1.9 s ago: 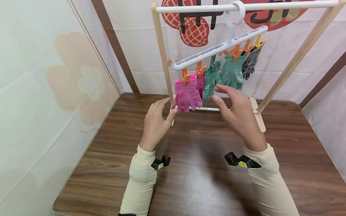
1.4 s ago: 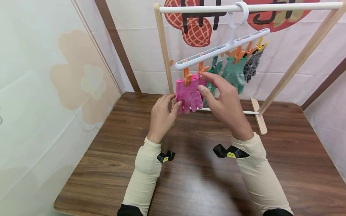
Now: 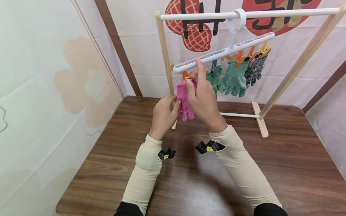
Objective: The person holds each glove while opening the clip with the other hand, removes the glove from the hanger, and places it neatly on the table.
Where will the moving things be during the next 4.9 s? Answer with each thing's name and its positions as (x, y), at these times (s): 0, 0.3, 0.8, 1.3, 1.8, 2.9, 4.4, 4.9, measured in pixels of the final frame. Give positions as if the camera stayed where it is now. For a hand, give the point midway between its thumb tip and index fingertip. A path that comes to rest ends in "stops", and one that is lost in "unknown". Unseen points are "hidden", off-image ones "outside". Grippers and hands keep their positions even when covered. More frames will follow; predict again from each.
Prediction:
pink knit glove: (184, 101) (185, 101) (185, 100) (186, 101) (187, 104) (187, 118) (174, 152) (174, 152)
left hand: (172, 100) (173, 100) (175, 97) (175, 94) (175, 93) (174, 106) (161, 125) (174, 107)
right hand: (185, 69) (185, 68) (186, 66) (184, 66) (182, 66) (181, 65) (179, 64) (178, 64)

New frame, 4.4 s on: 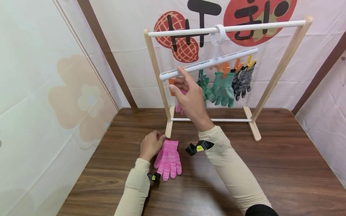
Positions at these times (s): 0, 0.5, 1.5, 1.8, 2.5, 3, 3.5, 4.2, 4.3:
pink knit glove: (180, 106) (180, 106) (180, 106) (180, 106) (180, 106) (190, 96) (197, 96) stops
left hand: (156, 135) (166, 116) (164, 99) (164, 98) (167, 95) (170, 93) stops
right hand: (167, 76) (166, 76) (175, 76) (184, 74) (193, 73) (189, 72) (188, 72) (190, 67) (189, 66)

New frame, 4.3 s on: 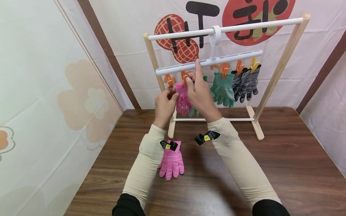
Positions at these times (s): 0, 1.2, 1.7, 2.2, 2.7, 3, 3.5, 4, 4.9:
pink knit glove: (183, 99) (186, 101) (185, 102) (185, 104) (189, 123) (194, 140) (199, 155) stops
left hand: (170, 92) (171, 91) (171, 92) (171, 96) (177, 115) (182, 128) (186, 141) (184, 141) (181, 117)
right hand: (186, 68) (179, 67) (178, 68) (178, 69) (177, 68) (177, 67) (177, 68) stops

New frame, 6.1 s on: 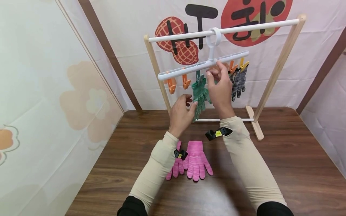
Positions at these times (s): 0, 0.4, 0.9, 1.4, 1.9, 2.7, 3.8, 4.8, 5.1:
green knit glove: (200, 96) (198, 97) (197, 98) (195, 97) (195, 98) (195, 100) (194, 107) (208, 143) (215, 154)
left hand: (187, 99) (188, 96) (187, 96) (184, 95) (182, 92) (182, 91) (182, 99) (199, 130) (204, 140)
right hand: (205, 66) (203, 66) (199, 64) (191, 67) stops

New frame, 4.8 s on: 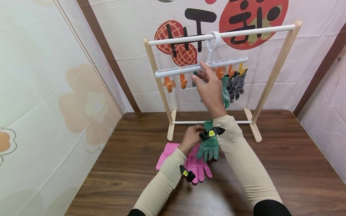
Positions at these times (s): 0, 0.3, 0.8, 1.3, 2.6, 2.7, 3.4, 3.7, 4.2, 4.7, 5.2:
green knit glove: (208, 144) (215, 154) (215, 156) stops
left hand: (199, 131) (204, 140) (200, 144) (201, 145) (197, 127) (197, 124) (198, 103) (202, 100) (200, 101) stops
right hand: (189, 68) (189, 68) (191, 69) (201, 68) (218, 68) (218, 68) (218, 68) (217, 67) (214, 63) (216, 65) (218, 67)

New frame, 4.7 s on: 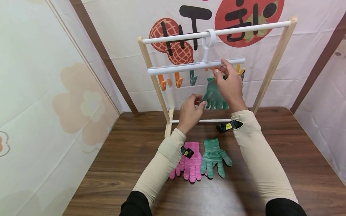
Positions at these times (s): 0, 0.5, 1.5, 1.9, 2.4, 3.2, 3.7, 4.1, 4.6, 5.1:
green knit glove: (214, 95) (214, 93) (211, 95) (212, 98) (211, 98) (211, 99) (211, 112) (215, 120) (218, 135) (228, 148)
left hand: (197, 99) (195, 100) (196, 88) (198, 89) (197, 89) (198, 91) (199, 104) (204, 112) (208, 124) (217, 132)

